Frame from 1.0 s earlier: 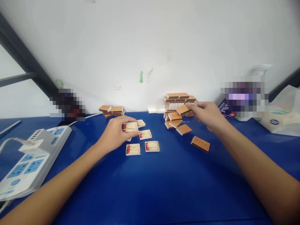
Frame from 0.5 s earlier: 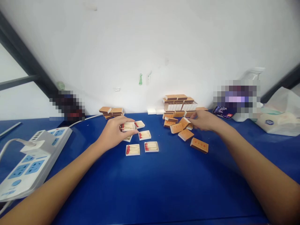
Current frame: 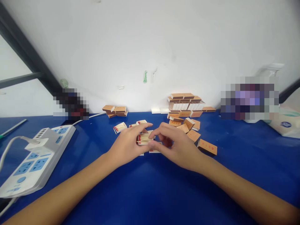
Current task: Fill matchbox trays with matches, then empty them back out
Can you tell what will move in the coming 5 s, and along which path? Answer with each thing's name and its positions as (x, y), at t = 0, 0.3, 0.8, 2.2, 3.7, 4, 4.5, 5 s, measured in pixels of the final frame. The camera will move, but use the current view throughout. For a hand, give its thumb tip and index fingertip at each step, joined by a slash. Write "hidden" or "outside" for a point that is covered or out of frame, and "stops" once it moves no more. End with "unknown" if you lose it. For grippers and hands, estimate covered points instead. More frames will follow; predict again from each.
white tray of red-tipped matches: (144, 137) (148, 142) (130, 122) (116, 122) stops
brown matchbox sleeve: hidden hidden hidden (142, 126) (180, 115) (182, 115) (198, 103) (202, 109)
left hand: (153, 144)/(153, 125) (154, 147)/(157, 129) (140, 129)/(135, 120) (147, 131)/(145, 121) (175, 137)/(167, 122) (174, 134)/(167, 123) (124, 124)/(129, 130) (130, 118)/(133, 117)
right hand: (152, 142)/(151, 141) (151, 147)/(154, 149) (160, 133)/(162, 137) (176, 113)/(176, 116) (183, 113)/(191, 118) (185, 111)/(193, 116) (202, 100)/(213, 107) (206, 107)/(211, 112)

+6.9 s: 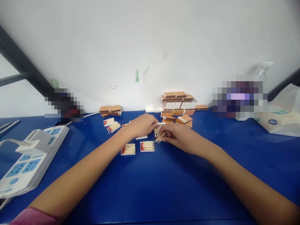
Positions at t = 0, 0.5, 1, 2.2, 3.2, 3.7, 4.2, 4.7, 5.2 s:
white tray of jumbled matches: (160, 129) (157, 129) (157, 128) (157, 128) (151, 118) (141, 109) (130, 101) stops
bunch of loose matches: (159, 138) (158, 137) (158, 137) (158, 137) (156, 138) (152, 132) (134, 116) (132, 118) (132, 118)
left hand: (160, 124)/(155, 133) (157, 126)/(152, 133) (160, 132)/(154, 134) (161, 131)/(163, 132) (154, 120)/(154, 121) (140, 112)/(142, 112) (129, 102)/(132, 103) stops
right hand: (166, 138)/(163, 137) (162, 133)/(164, 134) (160, 133)/(162, 132) (161, 126)/(158, 128) (160, 137)/(163, 139) (156, 132)/(160, 134) (131, 119)/(137, 117) (137, 112)/(132, 111) (138, 113)/(134, 114)

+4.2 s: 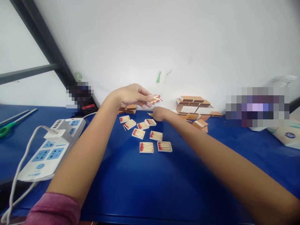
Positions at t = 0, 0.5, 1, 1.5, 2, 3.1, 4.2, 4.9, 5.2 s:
white tray of jumbled matches: (154, 99) (153, 100) (154, 99) (151, 101) (151, 99) (150, 97) (149, 97) stops
bunch of loose matches: (151, 114) (150, 116) (150, 116) (150, 116) (150, 116) (145, 116) (145, 115) stops
left hand: (155, 100)/(156, 102) (155, 101)/(156, 102) (154, 101)/(156, 103) (152, 102)/(155, 102) (152, 101)/(154, 101) (150, 100)/(154, 101) (150, 99)/(154, 99) stops
right hand: (146, 118)/(151, 117) (153, 112)/(147, 110) (154, 113)/(149, 113) (156, 115)/(154, 115) (158, 116)/(157, 117) (149, 115)/(146, 113) (141, 112)/(144, 113) (145, 114)/(145, 114) (142, 117)/(142, 112)

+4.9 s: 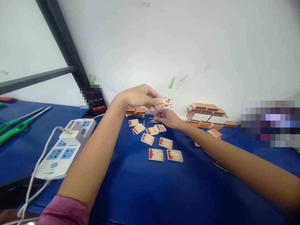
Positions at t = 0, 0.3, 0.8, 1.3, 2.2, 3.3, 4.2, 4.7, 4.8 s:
white tray of jumbled matches: (164, 102) (163, 101) (163, 102) (162, 101) (161, 100) (159, 100) (158, 98) stops
left hand: (164, 105)/(168, 105) (163, 104)/(167, 103) (162, 105)/(167, 103) (162, 104)/(166, 103) (161, 103)/(165, 101) (160, 103)/(163, 101) (159, 101)/(162, 100) stops
right hand: (154, 118)/(154, 118) (151, 122)/(151, 116) (155, 123)/(156, 123) (151, 123)/(153, 122) (154, 118)/(154, 119) (155, 118)/(155, 120) (149, 118)/(147, 119) (148, 120)/(147, 122) (150, 117)/(149, 119)

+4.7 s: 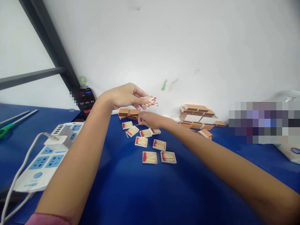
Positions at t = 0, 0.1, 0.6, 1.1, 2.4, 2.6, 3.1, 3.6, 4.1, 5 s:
white tray of jumbled matches: (150, 101) (150, 101) (146, 106) (149, 113) (146, 114) (142, 110) (142, 111) (138, 108) (137, 105) (139, 105)
left hand: (150, 104)/(154, 103) (150, 104)/(154, 103) (150, 108)/(151, 108) (154, 115)/(153, 116) (148, 114)/(146, 114) (145, 111)/(144, 112) (144, 111)/(143, 111) (140, 108)/(141, 107) (138, 104)/(139, 104) (140, 104)/(141, 105)
right hand: (142, 123)/(141, 125) (144, 120)/(143, 122) (148, 116)/(149, 119) (150, 117)/(150, 107) (152, 114)/(156, 115) (152, 117)/(157, 117) (146, 124)/(147, 124) (153, 119)/(151, 119) (150, 121)/(148, 121) (144, 117)/(142, 117)

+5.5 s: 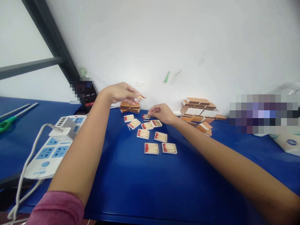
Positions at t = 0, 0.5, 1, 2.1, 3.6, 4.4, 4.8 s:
white tray of jumbled matches: (139, 97) (139, 98) (139, 98) (139, 99) (146, 107) (151, 108) (151, 111)
left hand: (141, 97)/(143, 98) (141, 97)/(142, 98) (141, 97)/(142, 98) (141, 97)/(143, 98) (151, 105)/(151, 103) (154, 107)/(154, 107) (154, 108)/(155, 109)
right hand: (148, 115)/(149, 115) (144, 118)/(147, 118) (147, 119)/(147, 118) (149, 119)/(150, 119) (151, 106)/(150, 109) (152, 104)/(155, 106) (154, 105)/(153, 106)

